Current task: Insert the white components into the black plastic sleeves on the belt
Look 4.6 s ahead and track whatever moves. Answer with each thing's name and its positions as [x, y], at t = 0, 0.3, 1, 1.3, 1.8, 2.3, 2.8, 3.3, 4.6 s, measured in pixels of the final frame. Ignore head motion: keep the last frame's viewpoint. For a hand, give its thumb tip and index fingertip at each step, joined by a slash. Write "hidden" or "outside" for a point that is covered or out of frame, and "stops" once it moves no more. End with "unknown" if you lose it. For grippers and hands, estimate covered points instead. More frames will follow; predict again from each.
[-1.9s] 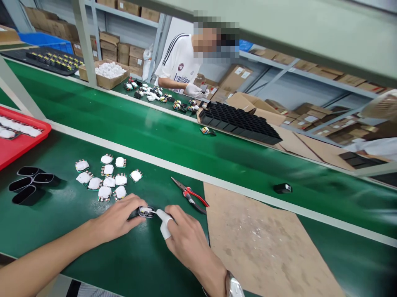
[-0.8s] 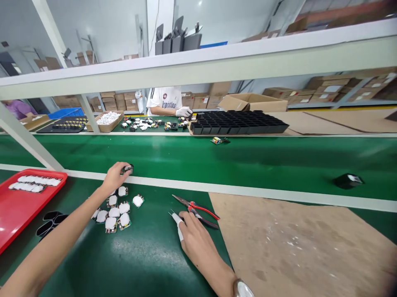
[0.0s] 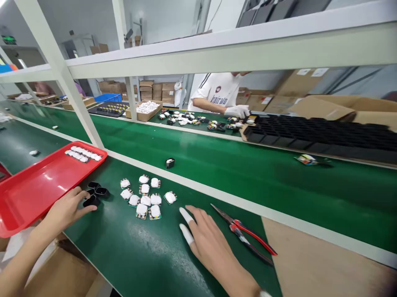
black plastic sleeve: [91, 201] [102, 200] [179, 225] [181, 223] [177, 230] [175, 232] [176, 234] stops
white circuit component: [170, 197] [172, 201] [193, 229] [194, 229] [188, 236] [185, 237] [186, 240] [184, 239] [182, 238]
metal tweezers: [222, 241] [226, 246] [226, 246] [226, 246] [226, 246] [226, 246] [226, 246] [226, 246] [200, 230]
left hand: [95, 202]/[88, 200] [104, 202]/[101, 204] [185, 230]/[182, 224] [179, 240]/[183, 213] [176, 240]/[187, 216] [176, 241]/[188, 218] [178, 244]/[189, 220] [177, 245]/[188, 218] [177, 245]/[184, 223]
right hand: [189, 225]/[182, 212] [176, 209]/[172, 205] [212, 247]/[195, 226] [204, 238]/[197, 223] [197, 248]/[193, 226] [194, 249]/[186, 221] [201, 253]/[187, 240] [194, 252]/[186, 245] [197, 248]/[191, 227]

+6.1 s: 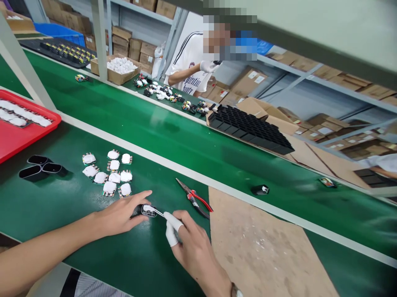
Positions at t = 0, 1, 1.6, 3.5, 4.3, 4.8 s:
black plastic sleeve: [145, 210] [142, 208] [142, 210] [158, 145] stops
black plastic sleeve: [31, 172] [31, 172] [31, 172] [27, 176] [130, 214] [135, 215]
white circuit component: [148, 210] [145, 206] [145, 208] [159, 143] stops
white circuit component: [125, 190] [125, 190] [125, 190] [125, 190] [159, 204] [162, 207]
white circuit component: [62, 105] [62, 105] [62, 105] [62, 105] [62, 105] [127, 131]
metal tweezers: [163, 214] [157, 220] [158, 219] [182, 207] stops
left hand: [144, 216]/[152, 192] [146, 214]/[152, 196] [145, 216]/[151, 199] [36, 177]/[26, 171] [134, 233]/[126, 223] [137, 131]/[135, 128]
right hand: [175, 225]/[165, 219] [170, 236]/[164, 246] [175, 237]/[167, 245] [173, 221]/[158, 211] [170, 213]/[161, 199] [168, 213]/[164, 202]

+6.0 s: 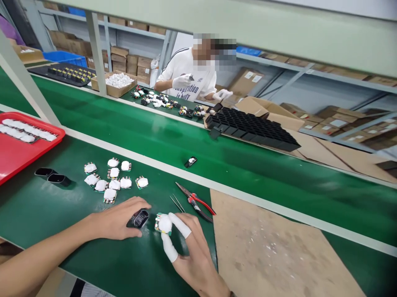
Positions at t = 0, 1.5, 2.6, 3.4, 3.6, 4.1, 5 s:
black plastic sleeve: [139, 219] [139, 223] [137, 140] [155, 157] stops
black plastic sleeve: [58, 179] [58, 179] hidden [61, 181] [91, 184] [140, 205] [138, 207]
white circuit component: [164, 223] [144, 221] [139, 138] [156, 155] stops
white circuit component: [142, 181] [142, 181] [142, 181] [142, 181] [143, 186] [153, 212] [156, 210]
left hand: [139, 236]/[152, 209] [141, 228]/[151, 214] [136, 142]/[131, 144] [58, 185]/[58, 185] [87, 191]/[88, 192] [145, 215]/[150, 197] [138, 213]/[146, 192]
right hand: [172, 232]/[169, 215] [153, 234]/[148, 230] [160, 221]/[154, 211] [140, 189]/[145, 175] [147, 192]/[144, 191] [156, 217]/[152, 205] [158, 215]/[157, 200]

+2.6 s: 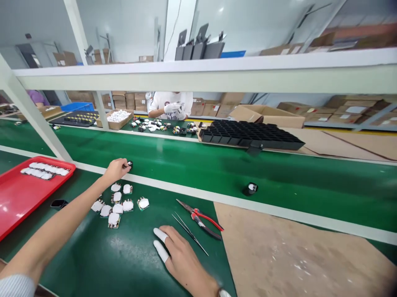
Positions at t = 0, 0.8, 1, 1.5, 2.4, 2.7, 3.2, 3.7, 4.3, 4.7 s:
black plastic sleeve: [128, 166] [135, 178] stops
black plastic sleeve: hidden [70, 210] [93, 209] [141, 227] [138, 229] [138, 229] [138, 232] [139, 232] stops
white circuit component: [130, 164] [134, 176] stops
white circuit component: [143, 203] [143, 203] [145, 208] [156, 234] [155, 230] [146, 233] [146, 234] [147, 235] [149, 235] [150, 236]
left hand: [134, 167]/[130, 169] [69, 214]/[69, 215] [91, 215]/[92, 216] [146, 238]/[150, 218] [140, 236]/[144, 213] [139, 236]/[145, 214] [138, 239]/[146, 215] [139, 237]/[147, 217] stops
right hand: [160, 242]/[153, 231] [140, 211]/[144, 197] [148, 214]/[145, 213] [158, 239]/[152, 226] [157, 235]/[154, 219] [152, 241]/[143, 221] [151, 243]/[143, 218] [155, 244]/[145, 228] [159, 246]/[150, 237] [163, 249]/[151, 238]

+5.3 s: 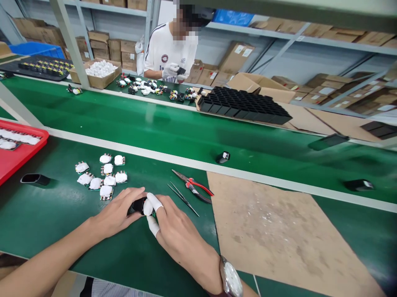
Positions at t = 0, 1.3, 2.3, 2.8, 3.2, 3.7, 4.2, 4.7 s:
black plastic sleeve: [138, 205] [135, 211] [138, 208] [139, 208] [139, 208] [139, 208] [144, 207] [117, 136]
white circuit component: [148, 207] [139, 209] [139, 207] [140, 207] [140, 207] [139, 207] [144, 207] [121, 130]
metal tweezers: [184, 200] [184, 200] [160, 207] [160, 206] [158, 208] [157, 207] [165, 193] [165, 185]
left hand: [138, 210]/[145, 188] [140, 218]/[146, 191] [140, 211]/[145, 191] [140, 212]/[145, 191] [140, 213]/[145, 192] [140, 213]/[144, 193] [142, 211]/[142, 214] [122, 139]/[117, 141]
right hand: [162, 219]/[150, 210] [146, 219]/[144, 212] [174, 216]/[167, 222] [174, 217]/[168, 226] [167, 214]/[161, 222] [170, 214]/[162, 219] [170, 195]/[164, 188] [180, 195]/[168, 191]

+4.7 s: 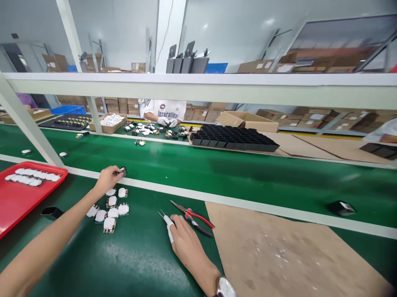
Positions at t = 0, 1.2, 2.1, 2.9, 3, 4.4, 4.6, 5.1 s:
black plastic sleeve: [122, 172] [156, 183] stops
black plastic sleeve: [51, 213] [78, 220] [119, 233] [136, 230] [135, 230] [137, 239] [138, 242] [136, 244]
white circuit component: [123, 170] [156, 181] stops
white circuit component: [123, 210] [140, 223] [129, 213] [151, 222] [151, 223] [140, 238] [140, 239] [144, 238]
white circuit component: [113, 213] [130, 231] [120, 207] [122, 216] stops
metal tweezers: [165, 218] hidden [179, 222] stops
left hand: [126, 173]/[122, 175] [80, 226]/[81, 225] [120, 233]/[120, 236] [145, 241]/[137, 227] [147, 248]/[140, 218] [138, 247]/[144, 223] [139, 250]/[144, 223] [139, 246]/[143, 244]
right hand: [179, 228]/[167, 224] [152, 231]/[142, 229] [133, 226]/[133, 212] [157, 232]/[150, 222] [157, 230]/[150, 221] [151, 245]/[140, 226] [148, 247]/[141, 237] [149, 247]/[141, 234]

